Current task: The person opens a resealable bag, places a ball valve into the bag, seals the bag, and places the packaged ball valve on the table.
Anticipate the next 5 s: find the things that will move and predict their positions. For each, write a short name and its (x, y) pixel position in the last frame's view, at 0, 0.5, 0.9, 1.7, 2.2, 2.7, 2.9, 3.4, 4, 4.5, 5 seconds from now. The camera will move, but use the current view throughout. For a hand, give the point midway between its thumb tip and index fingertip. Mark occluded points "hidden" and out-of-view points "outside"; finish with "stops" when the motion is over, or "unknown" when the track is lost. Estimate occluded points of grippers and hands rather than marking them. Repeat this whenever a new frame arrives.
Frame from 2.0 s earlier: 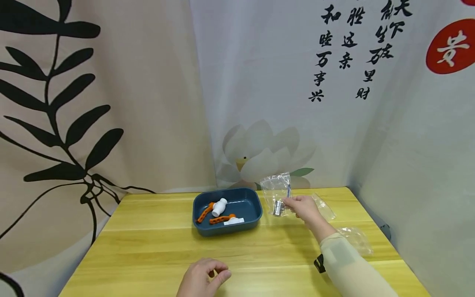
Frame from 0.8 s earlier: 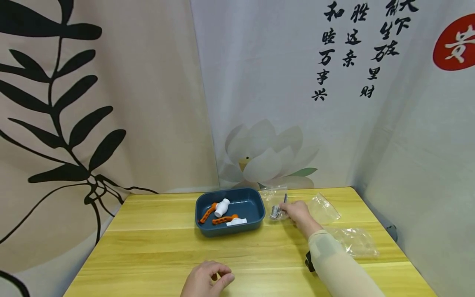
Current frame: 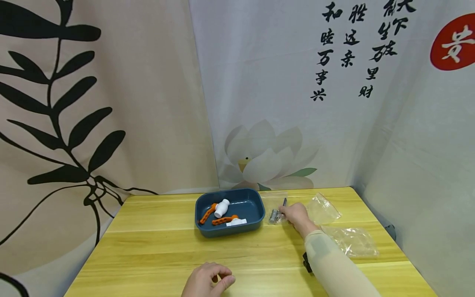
clear resealable plastic bag: (323, 210) (323, 210) (323, 210) (323, 210) (323, 210) (323, 210) (323, 210) (319, 208) (316, 212) (311, 210) (302, 214)
left hand: (231, 277) (231, 278) (231, 278) (230, 278) (223, 282) (234, 289) (237, 292) (239, 296) outside outside outside
right hand: (276, 212) (279, 212) (280, 212) (294, 227) (320, 208) (324, 196) (323, 198) (322, 199) (319, 207) (317, 200) (304, 204)

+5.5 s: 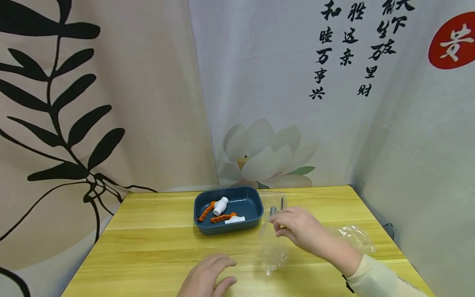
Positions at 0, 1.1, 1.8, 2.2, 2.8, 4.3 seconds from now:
clear resealable plastic bag: (273, 246) (254, 278) (253, 275) (253, 266) (250, 270) (251, 262)
left hand: (234, 272) (240, 270) (239, 273) (239, 280) (238, 281) (234, 256)
right hand: (272, 233) (248, 267) (255, 271) (257, 276) (257, 277) (261, 252)

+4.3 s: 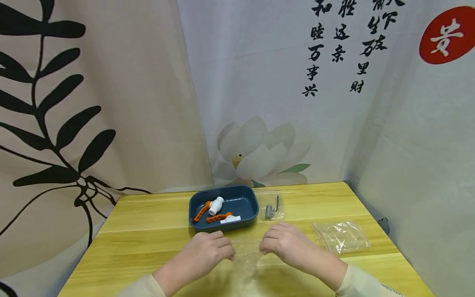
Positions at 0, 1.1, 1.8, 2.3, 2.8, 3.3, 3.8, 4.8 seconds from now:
clear resealable plastic bag: (246, 262) (252, 251) (251, 251) (250, 251) (252, 251) (252, 252) (252, 252) (247, 258)
white ball valve with orange handle: (227, 218) (227, 218) (227, 218) (228, 218) (232, 214) (238, 212) (231, 205) (243, 239)
left hand: (229, 256) (207, 219) (206, 216) (206, 214) (215, 209) (228, 204) (219, 195) (229, 223)

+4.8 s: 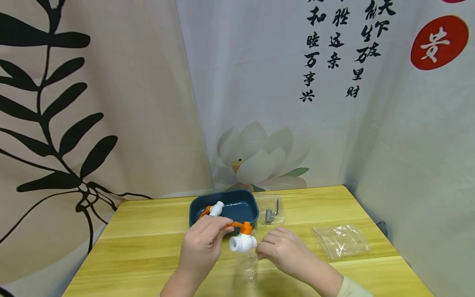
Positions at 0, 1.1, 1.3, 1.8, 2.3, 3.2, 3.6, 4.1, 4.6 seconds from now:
white ball valve with orange handle: (242, 237) (244, 257) (246, 260) (247, 265) (247, 267) (247, 265) (247, 269) (243, 267) (245, 271)
left hand: (229, 225) (242, 241) (243, 243) (241, 250) (241, 251) (237, 262) (239, 258) (231, 256) (228, 258)
right hand: (252, 256) (248, 259) (248, 260) (246, 259) (248, 257) (252, 255) (250, 270) (256, 256) (255, 251)

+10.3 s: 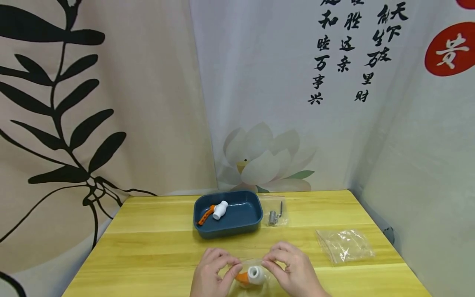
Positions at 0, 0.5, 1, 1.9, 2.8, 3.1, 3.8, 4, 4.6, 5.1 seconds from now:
left hand: (238, 264) (242, 264) (243, 264) (245, 265) (247, 268) (248, 269) (249, 270) (249, 270) (244, 266) (239, 265)
right hand: (257, 262) (258, 262) (258, 262) (255, 265) (253, 268) (251, 269) (251, 271) (251, 272) (256, 265) (261, 261)

